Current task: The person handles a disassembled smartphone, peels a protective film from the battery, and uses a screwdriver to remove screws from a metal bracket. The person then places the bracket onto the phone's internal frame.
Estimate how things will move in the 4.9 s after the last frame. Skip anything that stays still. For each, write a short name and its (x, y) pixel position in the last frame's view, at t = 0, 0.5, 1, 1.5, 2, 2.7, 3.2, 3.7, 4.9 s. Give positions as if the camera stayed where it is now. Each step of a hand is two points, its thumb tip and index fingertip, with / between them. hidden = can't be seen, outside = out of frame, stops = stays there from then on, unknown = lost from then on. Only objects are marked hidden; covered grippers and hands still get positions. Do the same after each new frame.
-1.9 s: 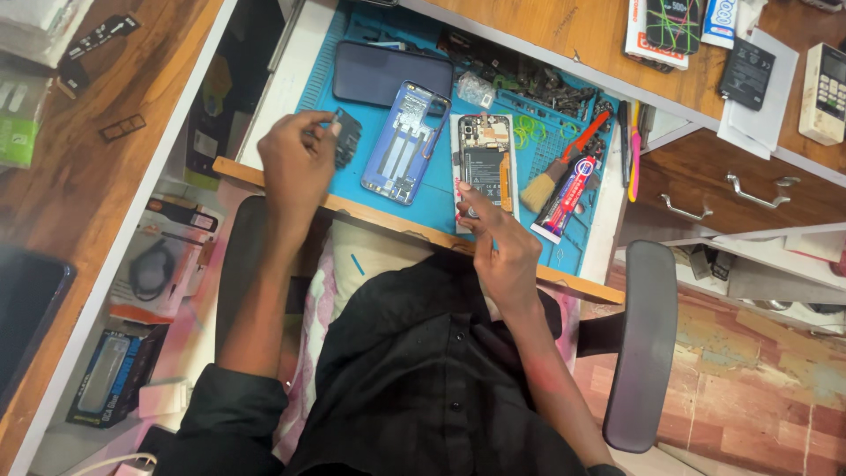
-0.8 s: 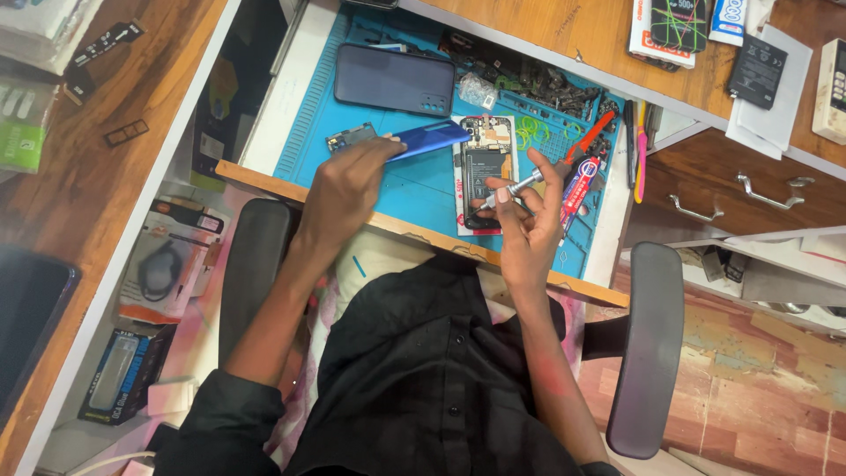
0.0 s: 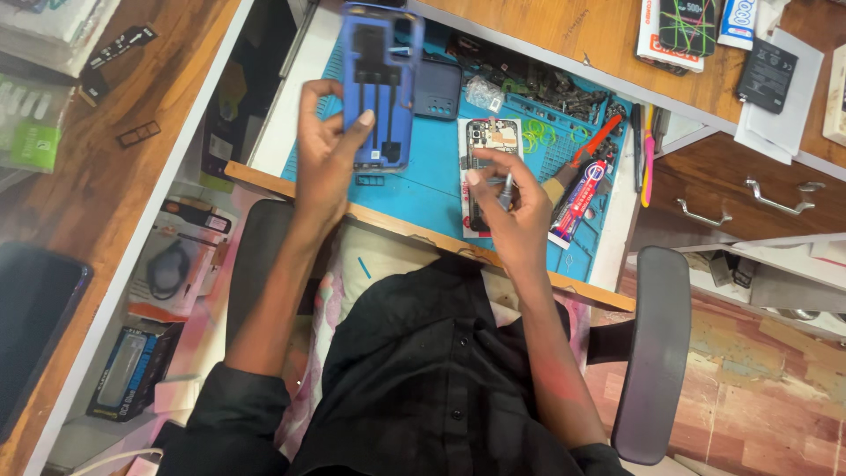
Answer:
blue phone back cover: (378, 87) (453, 115) (455, 142) (456, 152) (467, 155) stops
small silver screwdriver: (508, 189) (506, 183) (523, 170) (517, 153) hidden hidden hidden (504, 139) hidden
left hand: (372, 113)/(347, 88) (429, 126)/(436, 93) (444, 138)/(454, 105) (453, 147)/(453, 110) (471, 135)/(455, 116) (469, 142)/(447, 125) stops
right hand: (473, 176)/(478, 152) (467, 166)/(474, 153) (492, 150)/(492, 146) (482, 140)/(482, 138) (484, 155)/(491, 146) stops

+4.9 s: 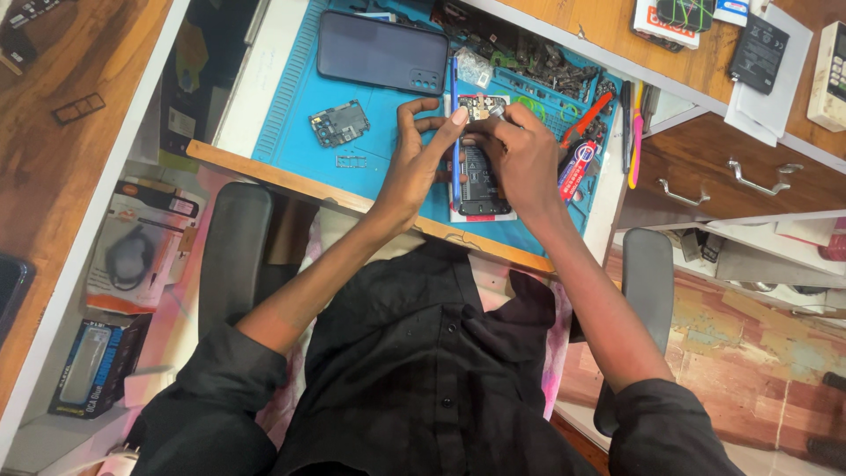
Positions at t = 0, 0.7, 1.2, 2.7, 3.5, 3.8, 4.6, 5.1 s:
blue phone back cover: (456, 132) (456, 132) (458, 132) (458, 132) (456, 132) (459, 190) (453, 135) (453, 157)
small silver screwdriver: hidden hidden hidden (495, 117) (528, 67) (365, 71) (317, 86) (371, 3)
black motherboard cover bracket: (340, 124) (340, 124) (340, 124) (340, 124) (340, 124) (340, 124) (324, 111) (361, 77)
left hand: (458, 116)/(438, 105) (461, 120)/(461, 111) (461, 121)/(460, 112) (463, 122)/(458, 114) (457, 125)/(451, 115) (451, 145)/(455, 129) (439, 150)/(446, 148) (459, 126)/(447, 113)
right hand: (476, 138)/(474, 123) (476, 136)/(477, 121) (479, 134)/(482, 117) (482, 138)/(475, 123) (486, 91)/(486, 66) (376, 112)/(377, 93) (347, 95)/(343, 96) (375, 53)/(358, 43)

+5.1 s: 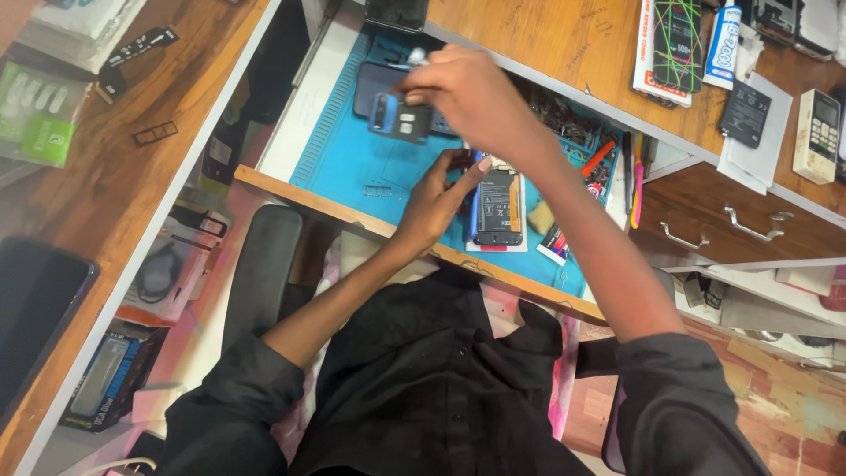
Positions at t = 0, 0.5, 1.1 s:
blue phone back cover: (475, 192) (464, 168) (466, 173)
small silver screwdriver: (416, 58) (574, 86) (510, 116)
black motherboard cover bracket: (400, 118) (542, 133) (495, 155)
right hand: (415, 99)/(402, 90) (553, 112)/(534, 106) (512, 139)/(493, 135)

